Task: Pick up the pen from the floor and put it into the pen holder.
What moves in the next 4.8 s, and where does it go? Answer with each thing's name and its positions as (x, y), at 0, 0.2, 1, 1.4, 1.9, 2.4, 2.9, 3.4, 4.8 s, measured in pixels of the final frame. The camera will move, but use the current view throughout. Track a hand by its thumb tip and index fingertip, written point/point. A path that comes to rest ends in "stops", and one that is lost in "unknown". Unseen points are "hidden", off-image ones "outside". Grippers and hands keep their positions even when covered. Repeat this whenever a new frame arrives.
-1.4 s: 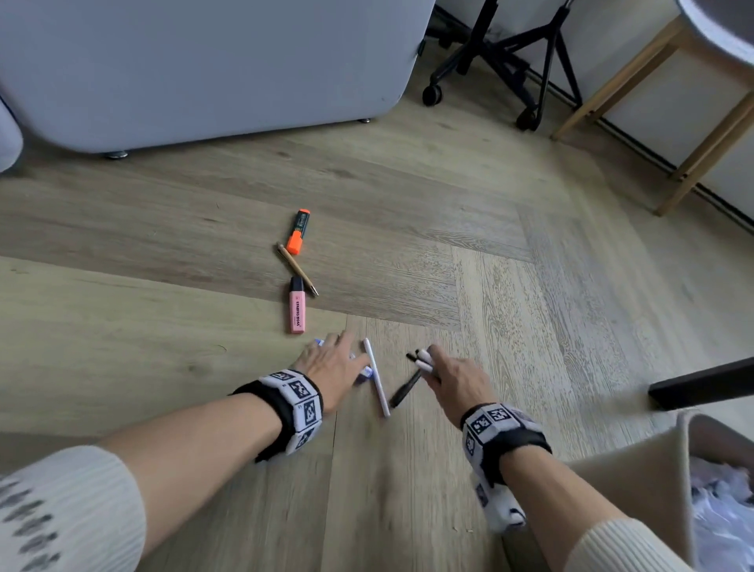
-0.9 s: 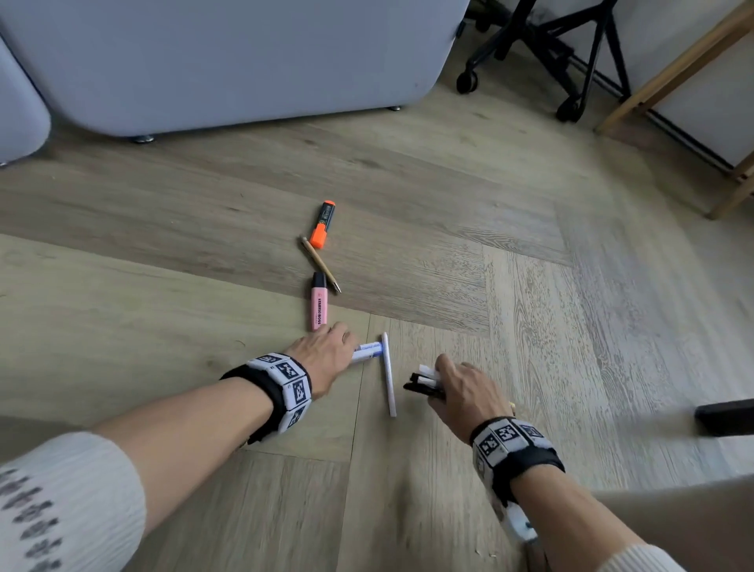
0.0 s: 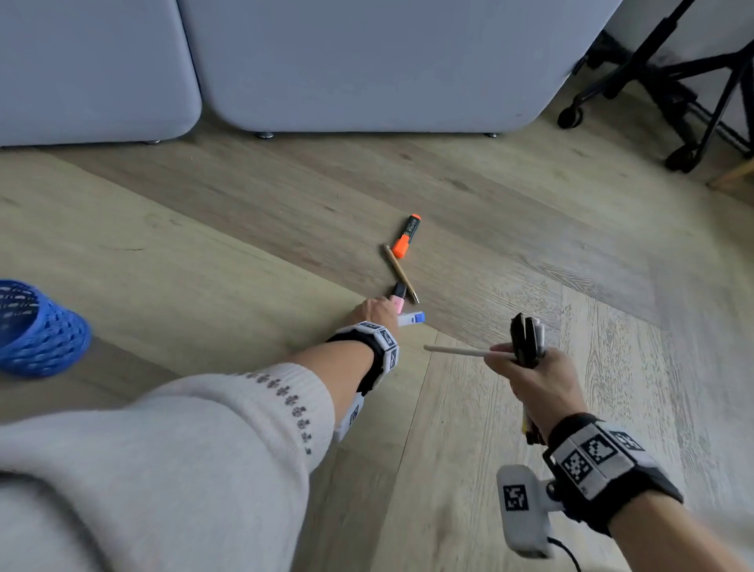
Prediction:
blue mesh pen holder: (38, 331) (38, 331) (38, 331) (32, 330) (164, 349) (114, 361) outside outside outside
pink highlighter: (397, 300) (388, 300) hidden hidden hidden hidden outside outside outside
white marker with blue cap: (409, 318) (391, 313) outside outside (99, 307) (85, 283) outside outside outside
thin white pen: (468, 351) (453, 308) hidden hidden hidden hidden hidden hidden hidden
bunch of pens: (529, 360) (523, 333) (105, 247) (158, 279) (151, 318) (137, 342) outside outside outside
white pen with brown band: hidden outside outside outside outside outside outside outside (147, 242)
left hand: (399, 319)/(384, 316) (379, 315)/(368, 318) (18, 233)/(35, 274) outside (86, 335)/(78, 338) (90, 306)/(36, 328) outside outside outside
right hand: (489, 358)/(489, 359) (484, 316)/(488, 331) (29, 205)/(62, 249) (102, 280)/(126, 287) (176, 345)/(184, 324) (169, 313)/(133, 293) outside outside (31, 185)/(21, 178)

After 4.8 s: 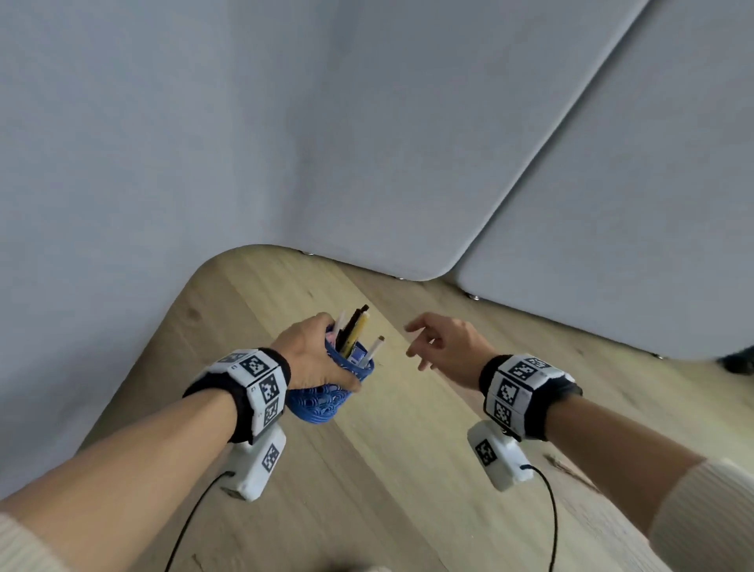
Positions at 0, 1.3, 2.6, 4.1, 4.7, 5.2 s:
blue mesh pen holder: (328, 384) (524, 433) hidden hidden hidden hidden
pink highlighter: (332, 339) (536, 412) hidden hidden hidden hidden
white marker with blue cap: (357, 353) (536, 422) hidden hidden hidden hidden
bunch of pens: (352, 331) (546, 401) hidden hidden hidden hidden
white pen with brown band: (371, 351) (496, 427) hidden hidden hidden hidden
left hand: (360, 388)/(341, 341) (544, 449)/(519, 393) unknown
right hand: (416, 343)/(407, 333) (588, 429)/(600, 443) unknown

